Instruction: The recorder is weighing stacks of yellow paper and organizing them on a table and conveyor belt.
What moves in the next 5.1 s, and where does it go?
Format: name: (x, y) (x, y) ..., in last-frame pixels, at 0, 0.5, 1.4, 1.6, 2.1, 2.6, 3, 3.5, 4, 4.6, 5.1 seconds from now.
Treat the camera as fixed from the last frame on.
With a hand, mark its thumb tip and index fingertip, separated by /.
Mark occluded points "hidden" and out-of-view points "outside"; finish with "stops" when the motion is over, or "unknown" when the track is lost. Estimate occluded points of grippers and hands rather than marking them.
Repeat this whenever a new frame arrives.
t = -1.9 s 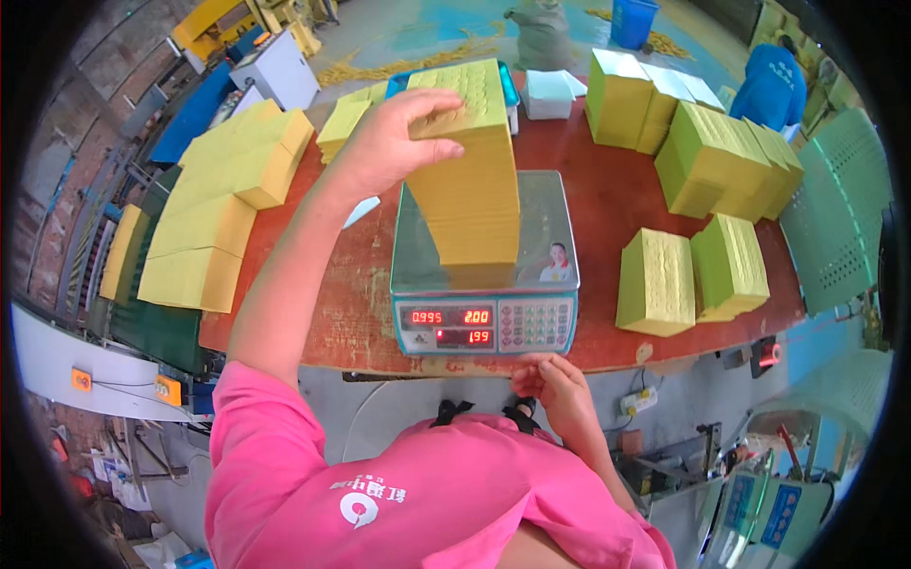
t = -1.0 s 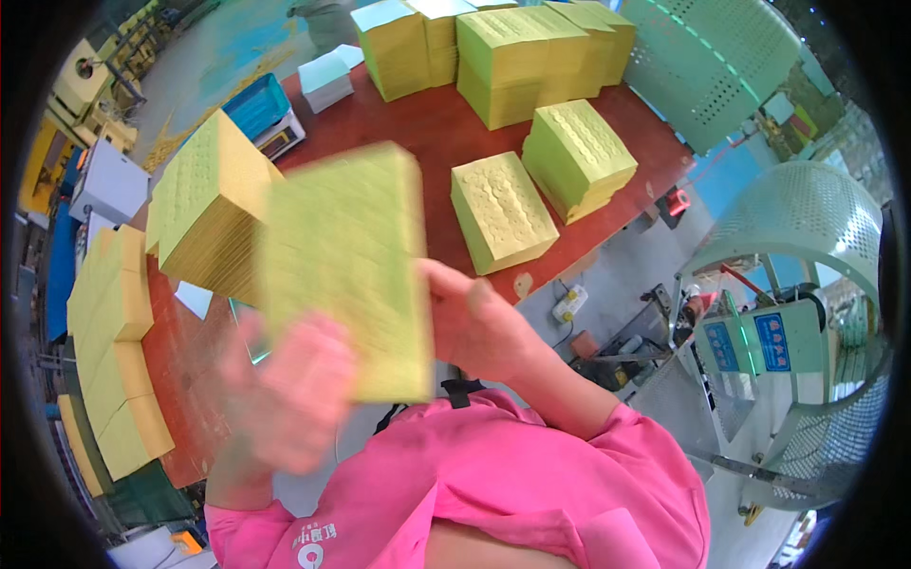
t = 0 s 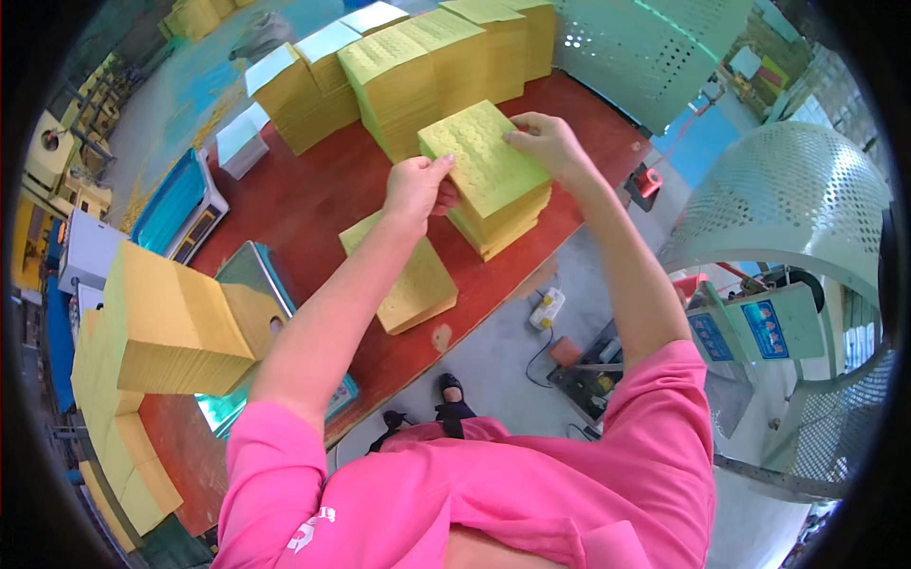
thin bundle of yellow paper: (484, 156) (466, 167) (489, 153) (489, 153) (489, 153) (489, 153) (489, 153) hidden hidden hidden hidden
thin bundle of yellow paper: hidden hidden hidden (102, 367) (104, 340) (165, 380) (362, 272) (473, 151) (471, 163) (478, 156) (478, 156)
left hand: (449, 156)/(447, 176) (443, 174)/(432, 189) (152, 468)/(154, 465) (125, 410)/(110, 395) (127, 365)/(119, 350) (190, 436)/(182, 433) (318, 304)/(317, 276) (436, 158)/(438, 173) (439, 171)/(438, 187) (349, 438)/(344, 445) (179, 469)/(187, 473)
right hand: (502, 137)/(503, 127) (502, 146)/(508, 138) (284, 388)/(274, 389) (289, 399)/(278, 401) (303, 400)/(291, 398) (255, 351)/(236, 345) (407, 265)/(399, 219) (504, 135)/(500, 120) (508, 156)/(509, 139) (378, 296)/(353, 279) (260, 366)/(240, 363)

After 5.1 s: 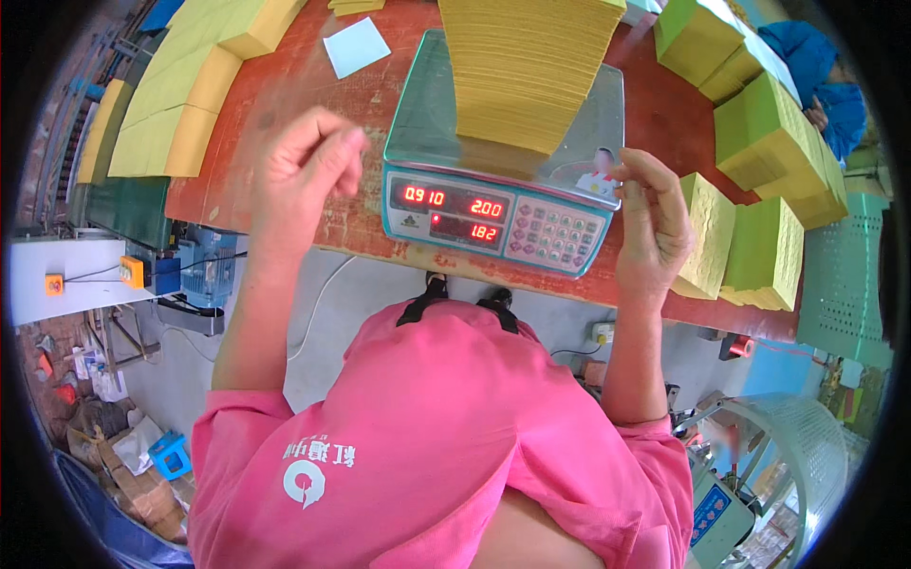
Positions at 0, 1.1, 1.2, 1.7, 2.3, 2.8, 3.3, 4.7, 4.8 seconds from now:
tall stack of yellow paper: (524, 71) (524, 71) (524, 71) (524, 71) (524, 71) (524, 71) (524, 71) (501, 33) (495, 51)
thin bundle of yellow paper: hidden outside outside outside outside (750, 181) (781, 249) (787, 255) (787, 255)
left hand: (355, 138)/(359, 155) outside outside outside (511, 5)/outside (631, 261)/(661, 216) (627, 245)/(650, 218) outside outside/(476, 1)
right hand: (632, 187)/(632, 165) (604, 206)/(596, 192) (605, 206)/(596, 191) (601, 210)/(597, 195) (630, 204)/(613, 182) (771, 248)/(785, 219) (794, 278)/(806, 256) (581, 36)/(561, 35) (584, 64)/(564, 59)

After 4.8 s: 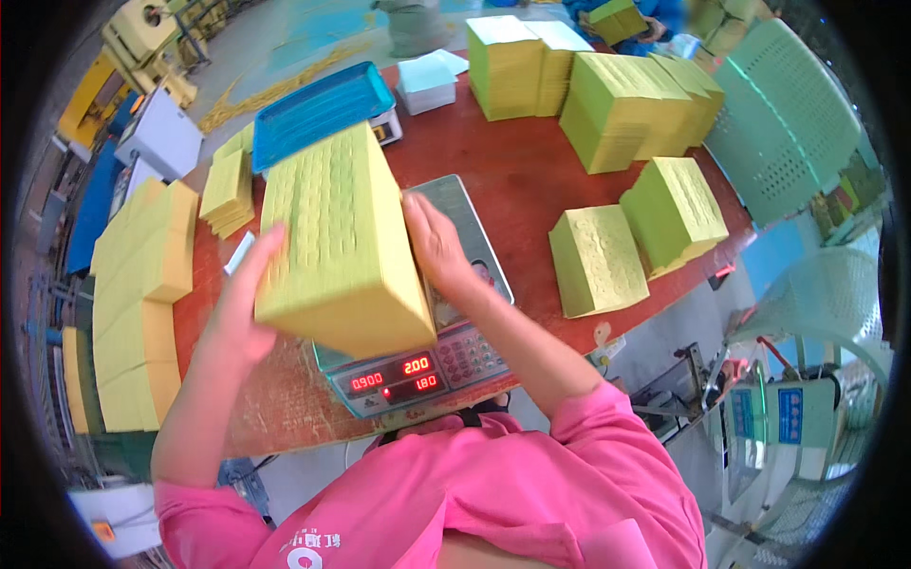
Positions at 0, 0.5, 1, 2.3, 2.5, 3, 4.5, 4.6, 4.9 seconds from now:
tall stack of yellow paper: (342, 245) (366, 273) (477, 148) (562, 108) (552, 116) stops
medium stack of yellow paper: (165, 266) (165, 266) (165, 266) (165, 266) (165, 266) (169, 268) (252, 412) (261, 423) (284, 452)
left hand: (271, 230)/(301, 221) (296, 264)/(335, 264) (421, 144)/(448, 145) (545, 100)/(516, 101) (351, 175)/(354, 166) (152, 272)/(149, 270) (272, 438)/(223, 403) (282, 449)/(231, 414) (296, 474)/(242, 449)
right hand: (413, 203)/(401, 202) (468, 350)/(454, 347) (572, 181)/(546, 189) (568, 177)/(559, 167) (492, 195)/(467, 175) (186, 328)/(181, 313) (286, 427)/(267, 412) (337, 461)/(323, 449) (325, 479)/(311, 466)

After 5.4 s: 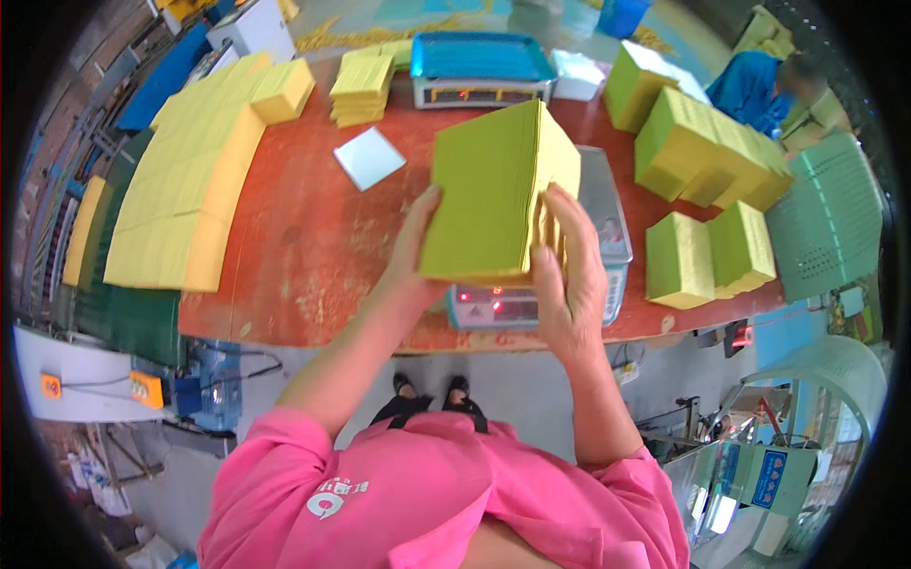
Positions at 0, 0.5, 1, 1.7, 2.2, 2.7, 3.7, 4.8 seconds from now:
medium stack of yellow paper: (498, 195) (517, 176) stops
medium stack of yellow paper: (283, 90) (283, 90) (292, 93) (302, 201) (294, 282) (291, 336) (534, 103) (518, 127)
left hand: (429, 194)/(468, 189) (424, 187)/(440, 196) (282, 66)/(273, 65) (310, 168)/(309, 143) (236, 299)/(214, 286) (265, 350)/(280, 337) (492, 35)/(510, 68) (470, 116)/(480, 119)
right hand: (538, 250)/(547, 211) (529, 196)/(528, 163) (312, 277)/(307, 260) (337, 248)/(332, 236) (307, 261)/(308, 232) (321, 355)/(323, 316) (599, 119)/(573, 126) (590, 141)/(573, 133)

